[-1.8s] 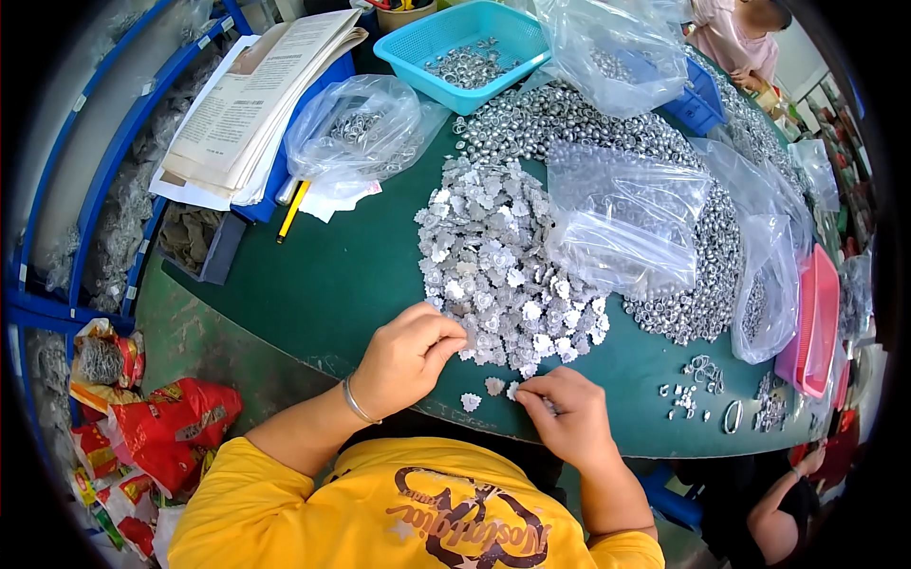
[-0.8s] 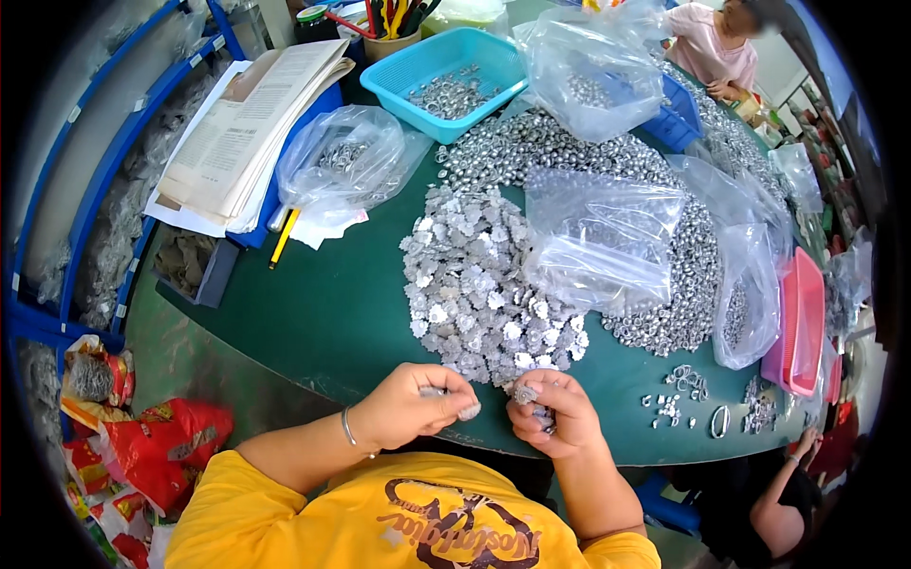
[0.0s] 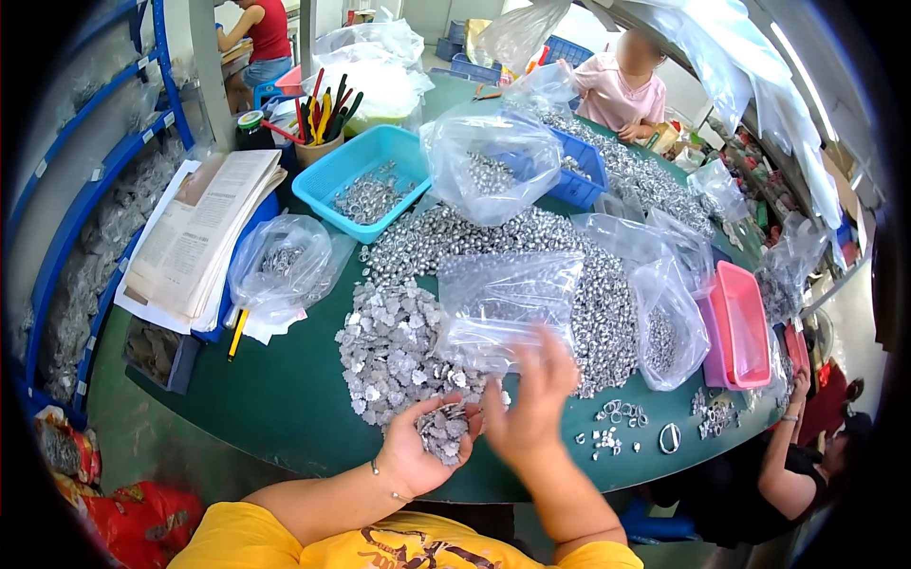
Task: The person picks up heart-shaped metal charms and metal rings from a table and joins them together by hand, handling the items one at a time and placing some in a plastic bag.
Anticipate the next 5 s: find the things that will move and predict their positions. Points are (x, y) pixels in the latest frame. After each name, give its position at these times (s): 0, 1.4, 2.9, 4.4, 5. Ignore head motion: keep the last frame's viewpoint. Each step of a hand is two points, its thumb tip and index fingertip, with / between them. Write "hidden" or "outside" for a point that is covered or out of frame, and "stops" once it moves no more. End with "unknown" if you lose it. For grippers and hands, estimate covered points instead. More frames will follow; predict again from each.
handful of silver heart charms: hidden hidden (459, 454) (449, 422) hidden
left hand: (436, 400)/(459, 395) (472, 373)/(482, 358) (451, 452)/(456, 448) (462, 429)/(465, 418) (476, 423)/(479, 416)
right hand: (497, 379)/(513, 342) (477, 465)/(468, 438) (506, 443)/(508, 438) (488, 431)/(491, 422) (513, 426)/(516, 421)

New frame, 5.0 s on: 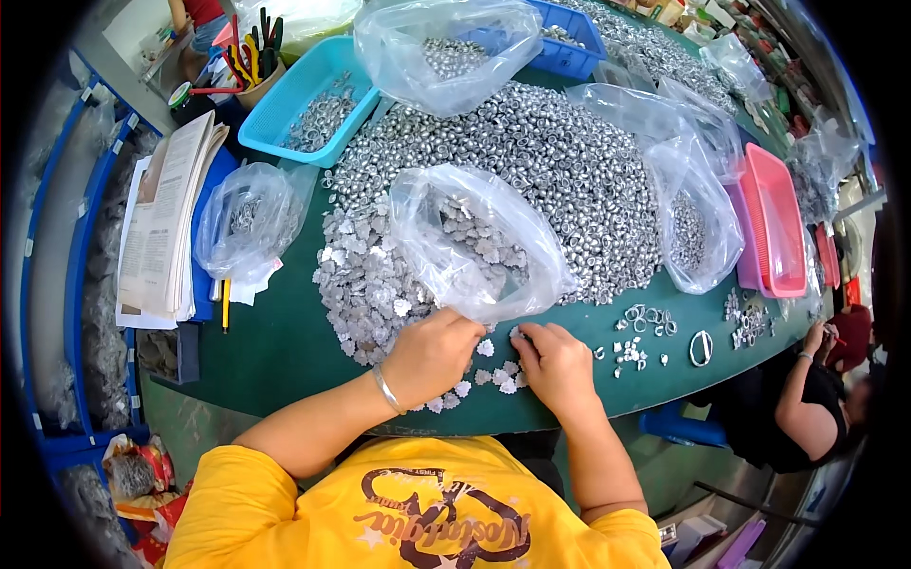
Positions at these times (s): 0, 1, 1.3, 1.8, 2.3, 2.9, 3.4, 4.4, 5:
handful of silver heart charms: hidden (462, 365) hidden hidden hidden (443, 360) hidden hidden (496, 365)
handful of silver heart charms: hidden (547, 370) (553, 371) (563, 373) (573, 375) (565, 379) hidden hidden (543, 376)
left hand: (476, 343)/(478, 336) (463, 371)/(468, 356) (461, 378)/(468, 364) (458, 367)/(456, 360) (463, 370)/(463, 362) (478, 370)/(476, 360) (493, 384)/(490, 378) (491, 373)/(494, 366) (491, 366)/(490, 364)
right hand: (520, 340)/(523, 334) (517, 373)/(513, 371) (488, 383)/(494, 375) (496, 384)/(494, 376) (537, 370)/(536, 364) (530, 366)/(530, 362) (523, 382)/(524, 381) (520, 368)/(524, 365) (547, 381)/(549, 374)

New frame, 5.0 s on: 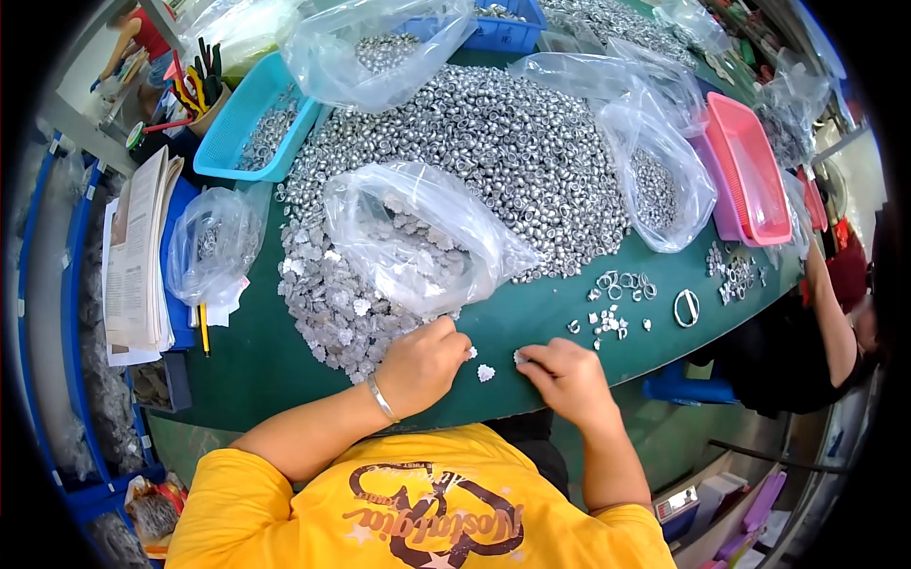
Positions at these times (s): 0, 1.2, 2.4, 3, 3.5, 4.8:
handful of silver heart charms: (470, 353) (428, 364) hidden hidden hidden hidden
handful of silver heart charms: (521, 358) (534, 345) hidden (504, 329) (461, 345) (495, 352)
left hand: (466, 355)/(464, 352) (428, 376)/(424, 364) (425, 358)/(415, 354) (415, 361)/(413, 362) (435, 368)/(430, 370) (411, 371)/(412, 359)
right hand: (525, 362)/(526, 355) (507, 337)/(508, 330) (465, 350)/(464, 345) (471, 330)/(469, 333) (469, 348)/(469, 342) (461, 363)/(459, 363)

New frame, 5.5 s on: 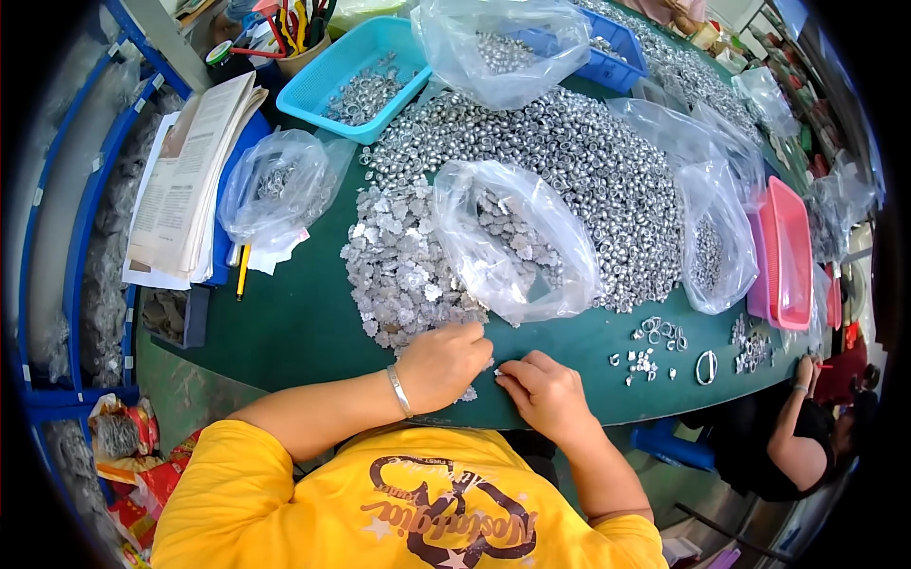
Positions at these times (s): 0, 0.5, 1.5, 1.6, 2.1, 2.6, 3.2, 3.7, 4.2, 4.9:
clear plastic zip bag of heart charms: (515, 240) (515, 240) (515, 240) (515, 240) (515, 240) (515, 240) (535, 205) (536, 217) stops
handful of silver heart charms: hidden (484, 366) hidden hidden hidden (431, 354) hidden hidden hidden hidden
handful of silver heart charms: (500, 373) (566, 368) hidden hidden hidden (537, 384) hidden hidden hidden hidden
small bunch of silver heart charms: hidden hidden hidden hidden hidden hidden hidden (473, 364) (487, 368) (488, 375)
left hand: (482, 361)/(480, 357) (479, 371)/(477, 367) (460, 366)/(458, 365) (453, 356)/(454, 352) (463, 355)/(463, 350) (448, 316)/(470, 323) (499, 246)/(495, 243) (431, 376)/(439, 369) (451, 372)/(456, 363) (452, 371)/(453, 365)
right hand: (505, 378)/(506, 370) (538, 367)/(531, 365) (472, 388)/(472, 376) (465, 383)/(469, 373) (479, 372)/(481, 369) (539, 344)/(522, 357) (554, 220)/(570, 193) (482, 358)/(482, 352) (493, 370)/(493, 367) (487, 380)/(493, 375)

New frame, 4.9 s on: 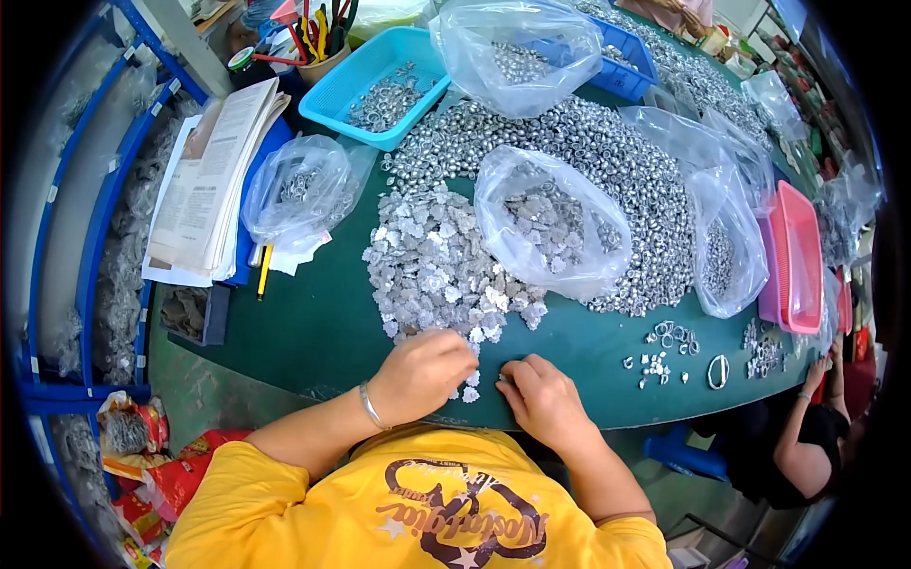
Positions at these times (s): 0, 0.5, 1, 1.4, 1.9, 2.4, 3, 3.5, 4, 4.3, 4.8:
small bunch of silver heart charms: hidden hidden (472, 363) (451, 390) (433, 379) hidden hidden hidden hidden (420, 365) (423, 364)
small bunch of silver heart charms: (504, 377) (514, 371) (507, 376) (502, 379) (495, 384) (488, 382) (479, 380) (485, 373) (490, 366) (494, 362) (506, 358)
left hand: (469, 371)/(471, 366) (464, 364)/(462, 360) (464, 373)/(462, 368) (450, 388)/(441, 382) (427, 378)/(427, 379) (435, 364)/(433, 353) (447, 365)/(447, 354) (444, 374)/(441, 371) (446, 381)/(449, 374) (432, 368)/(434, 362) (444, 377)/(448, 373)
right hand: (503, 381)/(509, 377) (524, 371)/(527, 365) (520, 390)/(523, 389) (494, 387)/(497, 384) (479, 385)/(482, 380) (463, 349)/(464, 343) (486, 381)/(485, 374) (474, 358)/(464, 345) (514, 354)/(512, 349) (496, 370)/(496, 363) (514, 367)/(513, 361)

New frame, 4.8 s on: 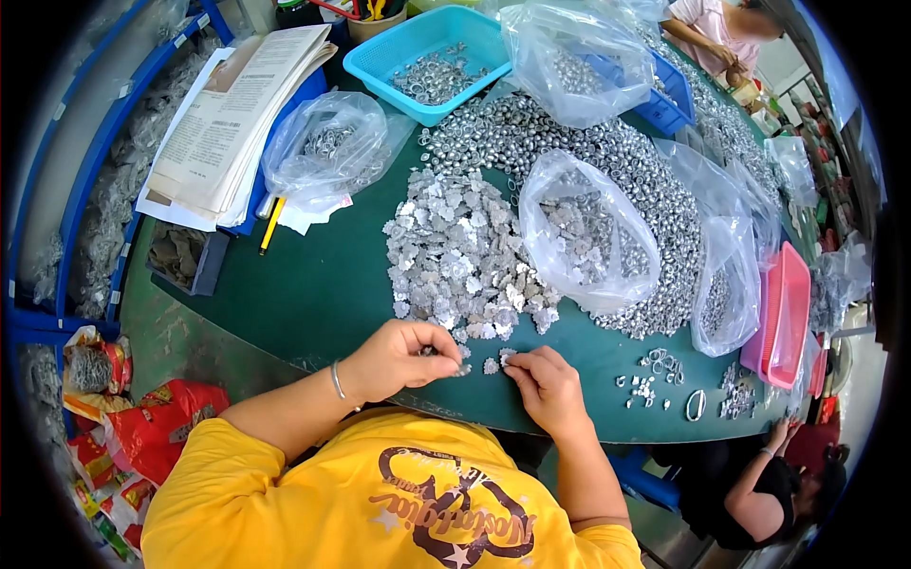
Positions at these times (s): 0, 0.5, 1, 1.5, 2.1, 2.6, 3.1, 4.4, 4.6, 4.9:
small bunch of silver heart charms: (430, 351) (465, 354) (462, 366) (465, 370) (468, 372) (435, 343) hidden hidden (455, 351) (453, 350)
small bunch of silver heart charms: (507, 357) (511, 365) (510, 368) (508, 366) (497, 366) (488, 366) (495, 364) (471, 335) (538, 358) hidden
left hand: (451, 368)/(454, 364) (462, 361)/(466, 350) (464, 359)/(461, 354) (459, 376)/(451, 375) (462, 378)/(455, 375) (440, 330)/(444, 334) (458, 343)/(458, 337) (458, 366)/(457, 352) (456, 362)/(458, 346) (451, 361)/(456, 341)
right hand: (513, 367)/(514, 361) (518, 362)/(518, 352) (515, 370)/(517, 366) (512, 370)/(515, 362) (512, 362)/(518, 358) (485, 374)/(490, 360) (503, 369)/(507, 365) (476, 341)/(481, 339) (524, 344)/(527, 334) (490, 317)/(495, 309)

